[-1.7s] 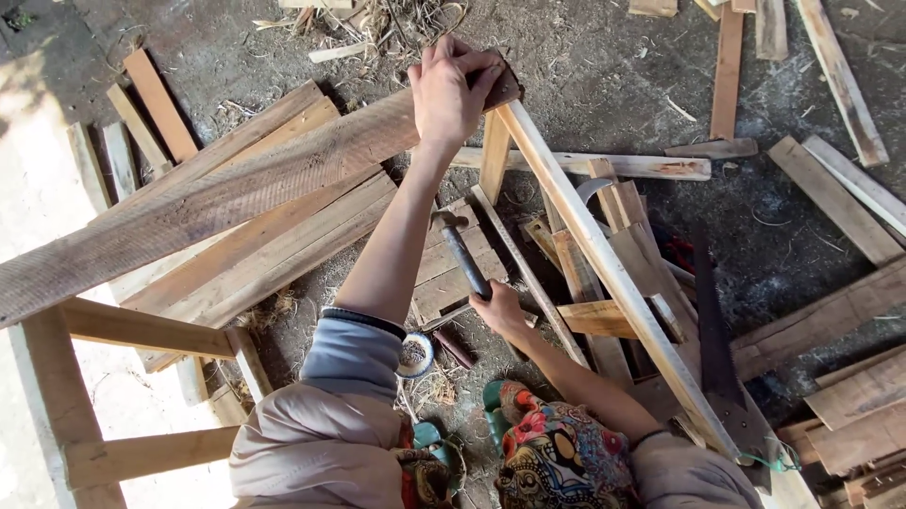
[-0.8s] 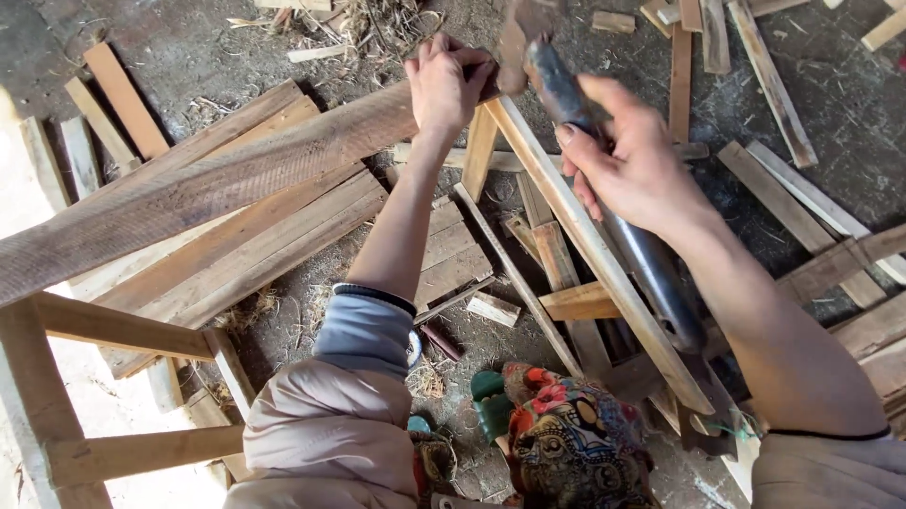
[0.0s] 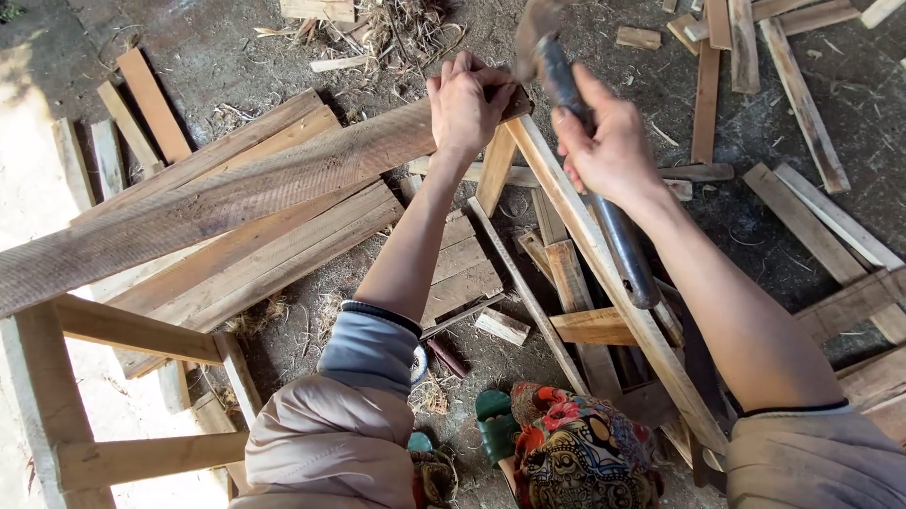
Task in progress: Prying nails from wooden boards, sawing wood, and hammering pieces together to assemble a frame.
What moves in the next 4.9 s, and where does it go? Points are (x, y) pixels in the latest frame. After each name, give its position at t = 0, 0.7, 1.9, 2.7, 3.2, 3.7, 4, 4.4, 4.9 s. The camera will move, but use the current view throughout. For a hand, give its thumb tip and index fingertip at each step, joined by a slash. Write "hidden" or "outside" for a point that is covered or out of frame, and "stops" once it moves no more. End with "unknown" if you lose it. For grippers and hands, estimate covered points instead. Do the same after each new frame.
left hand: (509, 89)/(507, 84) (500, 91)/(500, 81) (487, 104)/(492, 70) (488, 104)/(491, 70) (488, 107)/(493, 72) (488, 105)/(490, 70) stops
right hand: (558, 116)/(577, 56) (543, 124)/(564, 60) (550, 119)/(567, 58) (553, 114)/(567, 48) (555, 98)/(570, 33) (548, 114)/(561, 52) (548, 117)/(555, 57) (546, 123)/(557, 60) (551, 114)/(563, 50)

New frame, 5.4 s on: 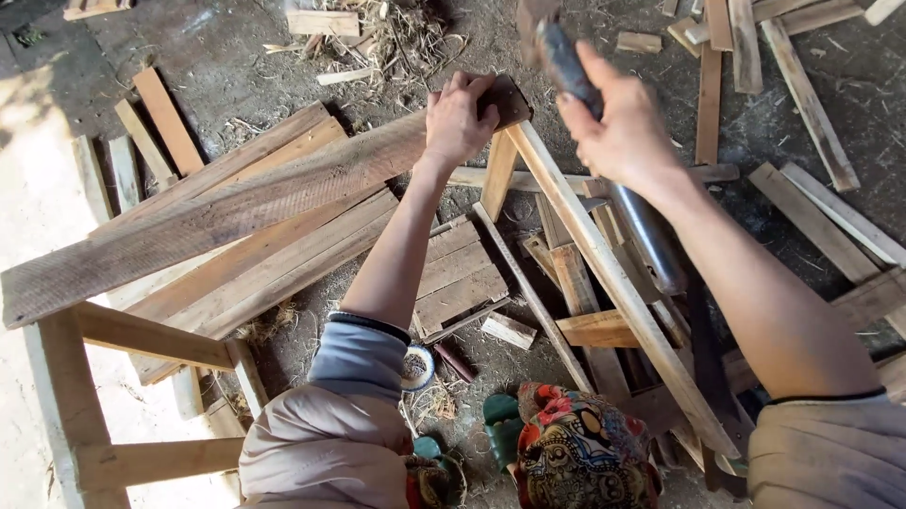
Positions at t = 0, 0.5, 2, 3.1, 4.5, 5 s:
claw hammer with dark handle: (604, 139) (604, 134) (597, 162) (598, 174) (584, 160) (576, 158)
left hand: (494, 111)/(496, 76) (494, 113)/(497, 76) (491, 115)/(496, 83) (483, 119)/(481, 72) stops
right hand: (567, 107)/(585, 37) (562, 96)/(577, 18) (564, 124)/(573, 73) (559, 137)/(569, 81) (557, 117)/(567, 59) (547, 128)/(540, 77)

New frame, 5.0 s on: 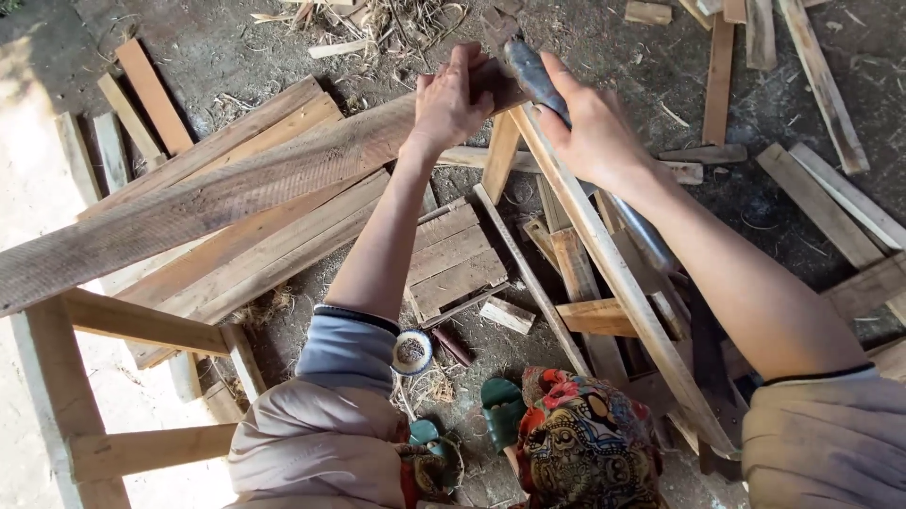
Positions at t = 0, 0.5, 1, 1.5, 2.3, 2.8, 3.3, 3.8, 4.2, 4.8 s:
claw hammer with dark handle: (580, 141) (589, 149) (579, 144) (642, 225) (625, 242) (610, 230) (601, 226) (615, 190) (622, 173) (627, 170)
wooden frame with long cross plank: (260, 180) (260, 180) (260, 180) (260, 180) (261, 176) (272, 185) (262, 162) (300, 187) stops
left hand: (484, 102)/(477, 51) (483, 103)/(479, 54) (483, 106)/(480, 57) (487, 128)/(489, 45) (481, 125)/(480, 49) (253, 244)/(216, 178) (105, 451)/(18, 457) (123, 444)/(114, 442) (142, 469)/(99, 426) (148, 451)/(116, 437)
right hand: (551, 109)/(544, 54) (555, 109)/(566, 50) (555, 118)/(565, 54) (614, 198)/(631, 193) (600, 217)/(614, 210) (592, 212)/(605, 195) (584, 206)/(592, 185) (600, 184)/(611, 166) (603, 161)/(612, 149) (605, 154)/(616, 143)

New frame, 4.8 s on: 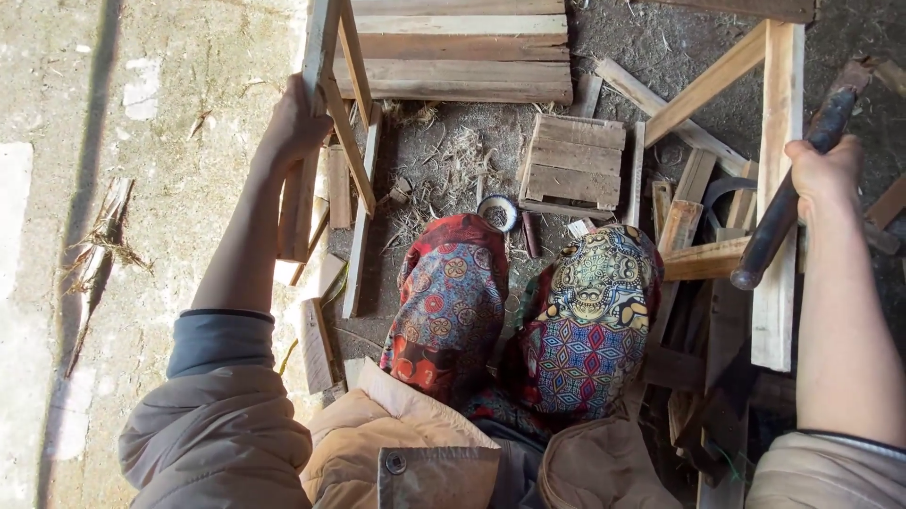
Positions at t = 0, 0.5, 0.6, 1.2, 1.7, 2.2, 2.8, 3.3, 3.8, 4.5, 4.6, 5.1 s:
claw hammer with dark handle: (804, 170) (800, 178) (800, 174) (797, 178) (784, 168) (780, 181) (766, 191) (764, 207) (790, 118) (759, 99) (737, 106) (761, 99)
wooden frame with long cross plank: (566, 3) (550, 57) (550, 58) (564, 15) outside outside outside outside outside stops
left hand: (324, 121)/(313, 94) (327, 113)/(321, 86) (326, 112)/(321, 86) (327, 114)/(322, 76) (324, 113)/(313, 84) (336, 115)/(317, 80) (450, 73)/outside (652, 33)/outside (653, 26)/outside (658, 18)/outside (663, 19)/outside (668, 7)/outside
right hand: (798, 144)/(814, 141) (801, 147)/(818, 141) (800, 145)/(818, 138) (802, 148)/(819, 143) (787, 146)/(802, 144) (782, 155)/(797, 154) (772, 157)/(780, 165) (760, 171)/(769, 178) (764, 106)/(788, 87) (739, 69)/(751, 56) (725, 76)/(736, 63) (737, 73)/(745, 61)

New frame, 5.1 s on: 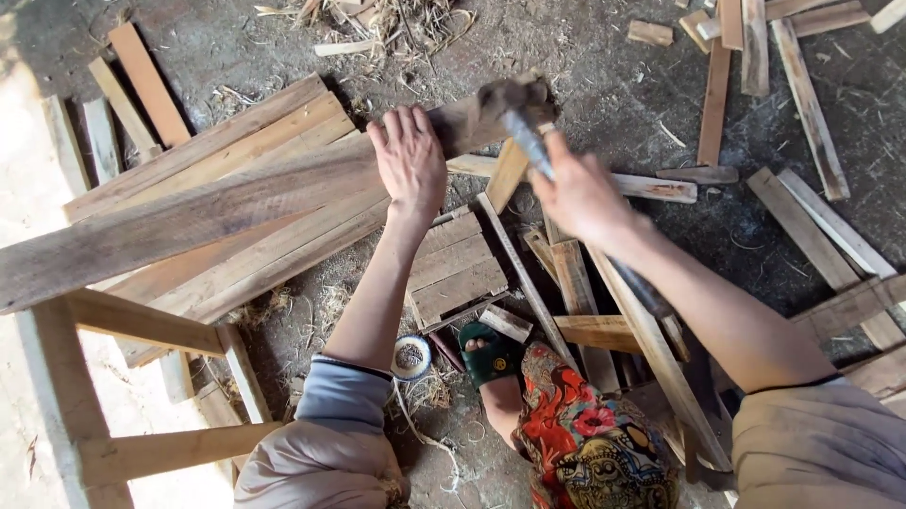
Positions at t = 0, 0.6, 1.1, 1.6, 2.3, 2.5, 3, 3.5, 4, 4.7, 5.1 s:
claw hammer with dark handle: (573, 195) (588, 168) (610, 182) (594, 172) (571, 193) (553, 219) (613, 164) (619, 175) (620, 185) (625, 165) (623, 161)
right hand: (535, 184)/(535, 162) (549, 143)/(560, 121) (572, 134)/(574, 142) (549, 141)/(551, 107) (545, 171)/(549, 117) (529, 192)/(523, 132) (577, 135)/(588, 60) (585, 124)/(589, 67) (576, 138)/(578, 73) (590, 117)/(599, 49) (589, 116)/(598, 47)

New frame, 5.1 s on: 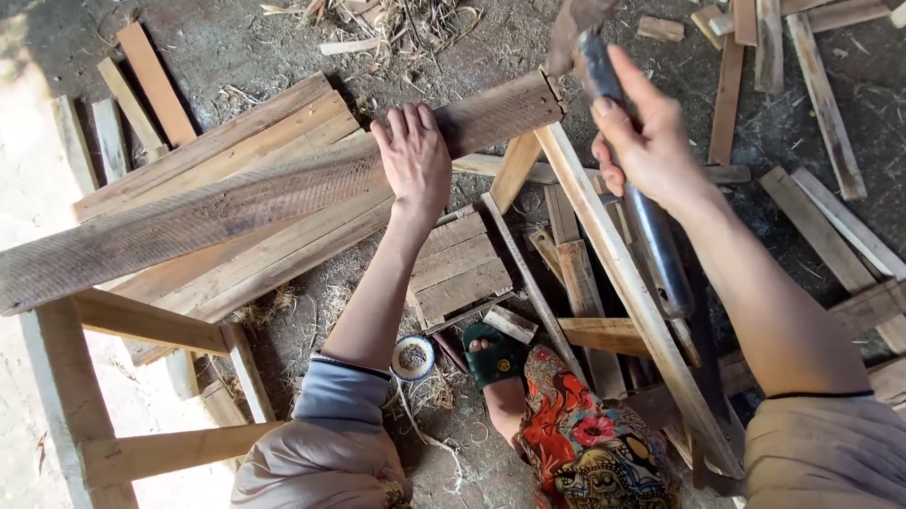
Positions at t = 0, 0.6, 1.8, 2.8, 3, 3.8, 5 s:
claw hammer with dark handle: (630, 158) (632, 183) (688, 267) outside outside outside outside
wooden frame with long cross plank: (278, 188) (278, 188) (299, 181) (268, 282) (268, 282) (282, 264) (289, 151)
left hand: (430, 135)/(418, 117) (432, 149)/(421, 96) (443, 177)/(429, 92) outside outside outside (156, 361)/(45, 359)
right hand: (595, 112)/(607, 39) (606, 154)/(619, 102) (660, 239)/(660, 215) outside/(679, 476) outside/(544, 498) (553, 455)/(517, 442) outside/(286, 481)

